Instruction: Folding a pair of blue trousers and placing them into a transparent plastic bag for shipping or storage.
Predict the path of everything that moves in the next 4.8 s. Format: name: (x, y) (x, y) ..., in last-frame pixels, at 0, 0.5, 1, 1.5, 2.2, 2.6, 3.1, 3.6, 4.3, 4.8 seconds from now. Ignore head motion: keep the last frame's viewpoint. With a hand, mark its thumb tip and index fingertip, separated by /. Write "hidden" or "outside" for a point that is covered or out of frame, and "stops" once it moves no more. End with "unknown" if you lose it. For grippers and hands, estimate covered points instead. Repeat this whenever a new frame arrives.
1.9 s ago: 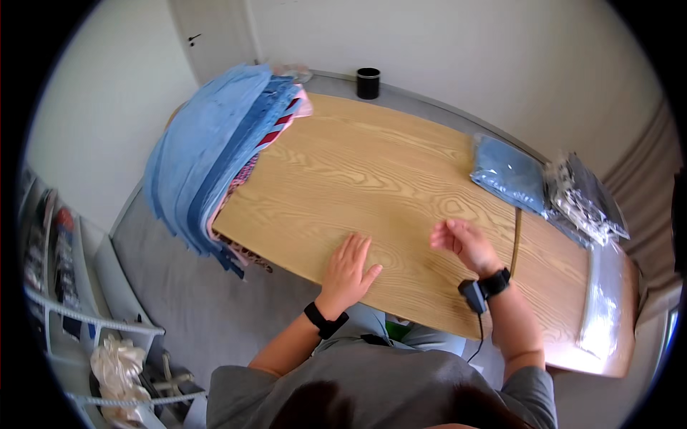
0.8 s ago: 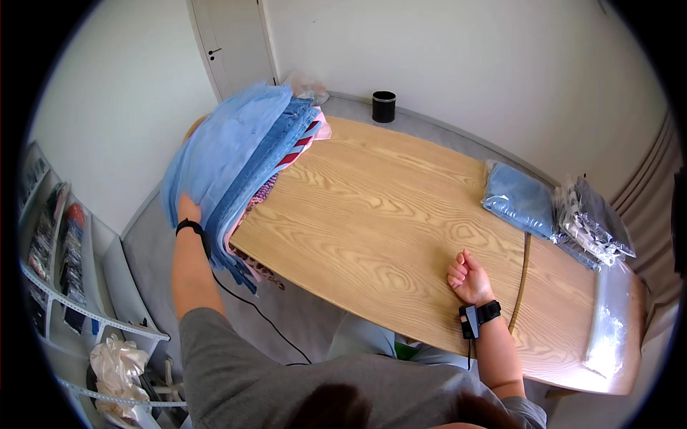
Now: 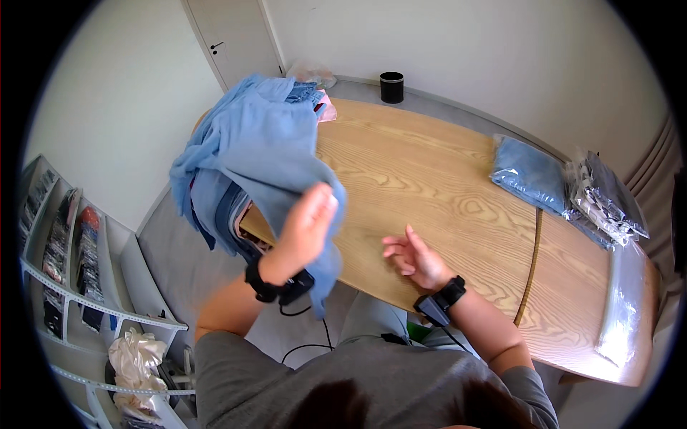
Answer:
light blue fleece trousers: (270, 161) (320, 223) (313, 214) (319, 219) (318, 232) (303, 255) (217, 280) (206, 288) (206, 290) (195, 271)
left hand: (334, 200)/(335, 203) (282, 187)/(282, 178) (255, 161)/(244, 156) (276, 154)/(274, 157) (287, 193)/(283, 186) (257, 216)/(257, 206) (156, 271)/(159, 259) (206, 272)/(206, 267) (238, 279)/(230, 260) (185, 268)/(169, 240)
right hand: (409, 227)/(385, 242) (368, 249)/(363, 250) (361, 257)/(355, 256) (359, 254)/(353, 252) (373, 236)/(385, 234) (383, 222)/(406, 238) (250, 201)/(249, 194) (238, 236)/(244, 243) (252, 268)/(248, 245) (263, 268)/(257, 247)

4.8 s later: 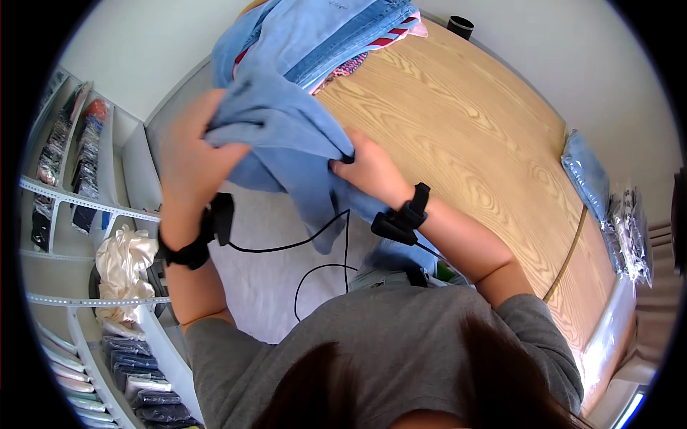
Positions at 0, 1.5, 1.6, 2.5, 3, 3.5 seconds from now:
light blue fleece trousers: (290, 139) (208, 112) (216, 114) (180, 134) (160, 192) (359, 183)
left hand: (245, 140)/(231, 97) (137, 72)/(124, 55) (147, 68)/(133, 52) unknown
right hand: (335, 164)/(333, 138) (300, 183)/(297, 173) (310, 200)/(313, 192) (350, 222)/(350, 214) (341, 228)/(342, 224) (551, 279)/(551, 266)

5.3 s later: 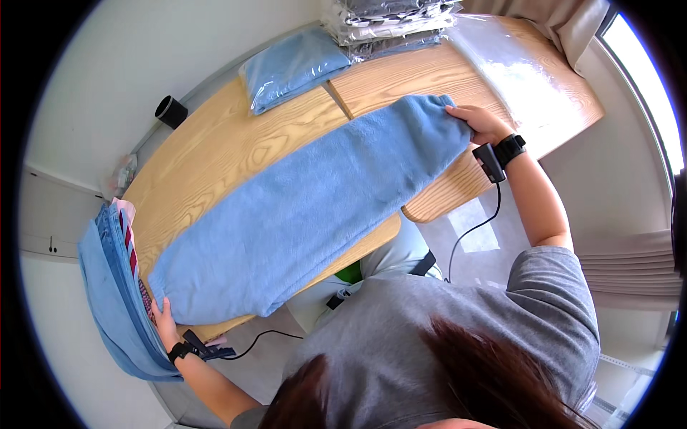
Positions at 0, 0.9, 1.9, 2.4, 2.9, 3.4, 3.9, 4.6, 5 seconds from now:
light blue fleece trousers: (306, 209) (301, 195) (277, 214) (283, 220) (281, 218) (275, 226) (269, 234) (279, 229) (291, 218)
left hand: (162, 296)/(156, 295) (161, 274)/(161, 270) (284, 268)/(280, 265) (260, 293)/(257, 276) (236, 282)/(233, 279) (222, 305)/(217, 306) (205, 320)/(199, 316) (200, 317)/(198, 310) (221, 306)/(214, 284)
right hand: (446, 109)/(442, 119) (471, 90)/(470, 89) (326, 261)/(296, 243) (357, 238)/(332, 233) (358, 194)/(357, 182) (353, 191)/(360, 184) (356, 192)/(363, 185) stops

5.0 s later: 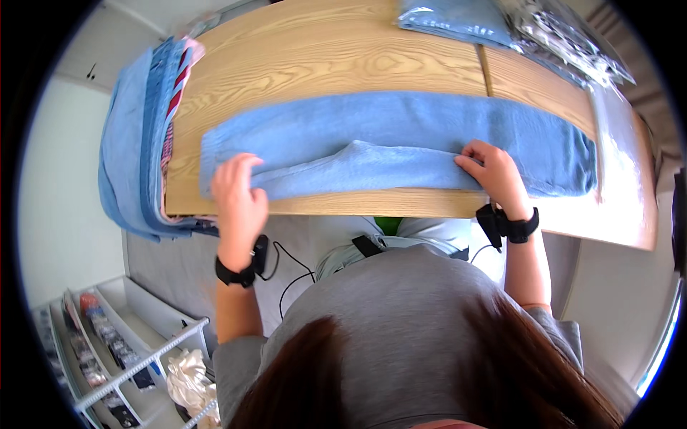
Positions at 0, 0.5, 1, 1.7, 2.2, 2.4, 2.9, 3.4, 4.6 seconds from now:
light blue fleece trousers: (386, 139) (427, 140) (421, 142) (429, 142) (416, 139) (413, 140) (404, 138) (374, 141) (369, 145)
left hand: (251, 189)/(258, 161) (369, 184)/(375, 162) (374, 182)/(380, 160) (374, 181)/(380, 160) (374, 182)/(380, 160) (374, 182)/(380, 160) (376, 183)/(382, 161) (378, 182)/(379, 164) (375, 177)/(378, 150)
right hand: (459, 160)/(467, 159) (547, 153)/(557, 144) (585, 162)/(580, 167) (592, 167)/(576, 156) (507, 185)/(504, 141) (503, 187)/(499, 144) (491, 182)/(487, 140) (427, 168)/(418, 120) (507, 195)/(497, 155)

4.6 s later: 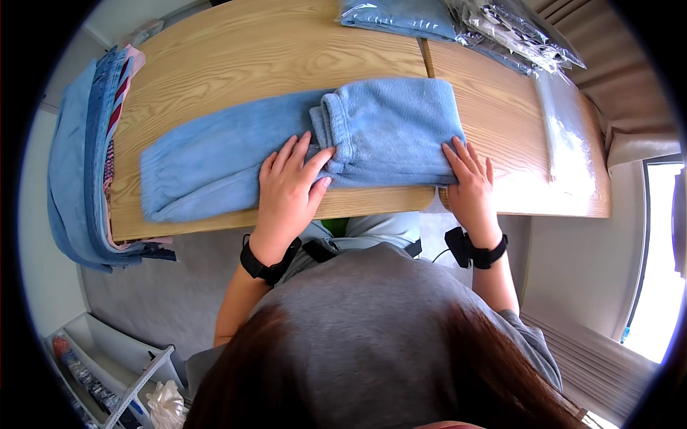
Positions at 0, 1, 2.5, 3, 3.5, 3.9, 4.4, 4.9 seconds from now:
light blue fleece trousers: (317, 145) (291, 149) (380, 132) (373, 132) (382, 124) (383, 117) (370, 123) (381, 118)
left hand: (324, 177)/(326, 150) (263, 178)/(252, 145) (344, 139)/(348, 114) (335, 233)/(338, 227) (361, 175)/(358, 130) (336, 149)/(337, 120) (333, 158)/(341, 128) (304, 149)/(330, 111)
right hand: (459, 184)/(447, 146) (324, 180)/(322, 134) (321, 174)/(320, 149) (438, 166)/(457, 119) (467, 97)/(460, 84) (461, 95)/(460, 78) (424, 144)/(413, 99) (458, 109)/(448, 94)

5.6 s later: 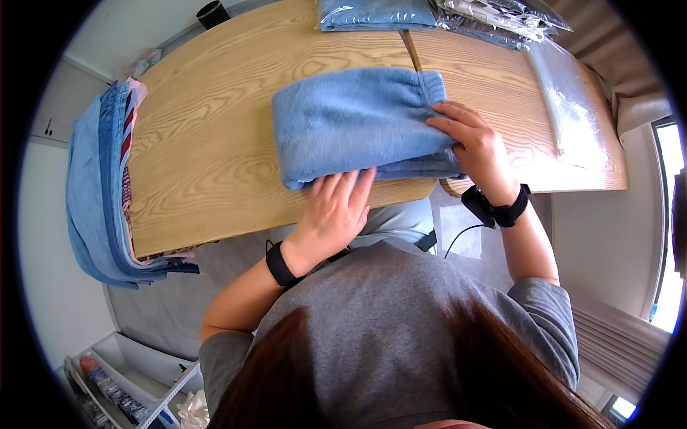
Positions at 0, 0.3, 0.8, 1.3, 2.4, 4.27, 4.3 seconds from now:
light blue fleece trousers: (365, 125) (372, 118) (368, 126) (378, 124) (376, 124) (470, 66) (468, 59)
transparent plastic bag: (567, 105) (567, 105) (567, 105) (567, 105) (598, 94) (249, 130) (249, 130)
left hand: (366, 206)/(372, 167) (352, 201)/(357, 162) (342, 145)/(356, 105) (342, 172)/(351, 133) (350, 172)/(353, 132) (207, 204)/(201, 184) (205, 207)/(198, 187)
right hand: (457, 139)/(433, 121) (471, 123)/(455, 106) (433, 131)/(412, 102) (445, 140)/(431, 117) (610, 83)/(602, 69) (551, 73)/(520, 44) (566, 69)/(529, 31)

